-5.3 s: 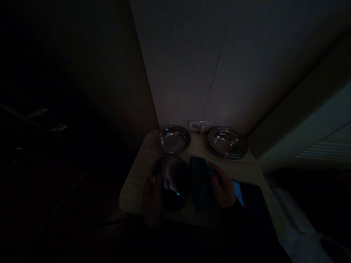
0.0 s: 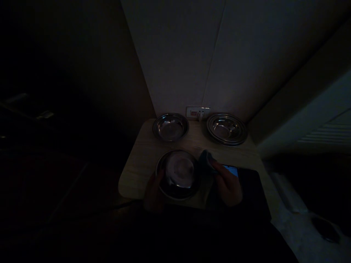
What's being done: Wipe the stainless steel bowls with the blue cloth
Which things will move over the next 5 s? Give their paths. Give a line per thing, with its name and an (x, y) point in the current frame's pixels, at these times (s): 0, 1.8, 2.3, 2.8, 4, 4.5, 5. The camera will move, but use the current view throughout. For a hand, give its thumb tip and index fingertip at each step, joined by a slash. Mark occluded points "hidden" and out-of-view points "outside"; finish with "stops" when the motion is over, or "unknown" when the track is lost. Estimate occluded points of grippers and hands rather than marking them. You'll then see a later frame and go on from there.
blue cloth: (207, 165) (194, 166) (195, 167) (190, 165) (191, 165) (193, 166) (193, 168)
left hand: (163, 169)/(167, 165) (164, 171)/(167, 168) (166, 169)/(168, 167) (166, 172)/(169, 169) stops
right hand: (216, 175)/(207, 162) (188, 189)/(180, 183) (189, 189)/(180, 183) (185, 190)/(177, 184) (186, 191)/(179, 185) (186, 192)/(178, 186) (185, 191)/(176, 185)

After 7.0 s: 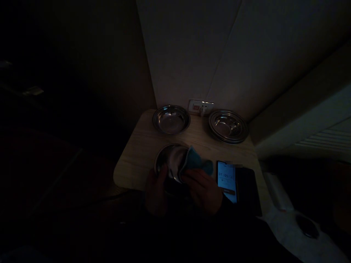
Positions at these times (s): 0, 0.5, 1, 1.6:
blue cloth: (196, 163) (194, 160) (190, 154) (192, 158)
right hand: (187, 180)/(179, 174) (185, 177)/(176, 170) (183, 174)/(174, 167) (179, 182)/(169, 178)

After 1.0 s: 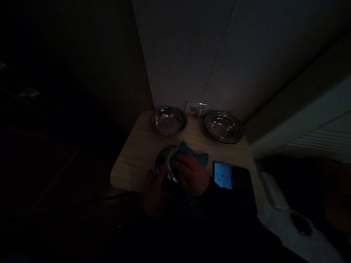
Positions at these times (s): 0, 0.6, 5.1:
blue cloth: (189, 155) (190, 159) (190, 165)
left hand: (167, 167)/(167, 165) (166, 168)/(167, 166) (159, 168)/(162, 168)
right hand: (182, 175)/(173, 168) (178, 183)/(168, 179) (186, 186)/(177, 181)

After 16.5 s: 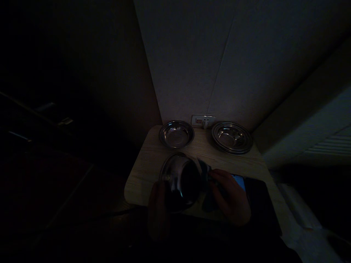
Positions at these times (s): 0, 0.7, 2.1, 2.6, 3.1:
stainless steel bowl: (181, 181) (183, 177) (189, 178) (188, 178) (187, 181)
blue cloth: (207, 183) (197, 168) (197, 156) (199, 156) (198, 159)
left hand: (169, 194)/(165, 183) (172, 192)/(169, 180) (170, 171)/(183, 175) (171, 174)/(179, 172) (169, 171)/(184, 174)
right hand: (213, 184)/(208, 174) (192, 191)/(184, 179) (192, 184)/(182, 175) (190, 183)/(181, 175) (187, 181)/(181, 174)

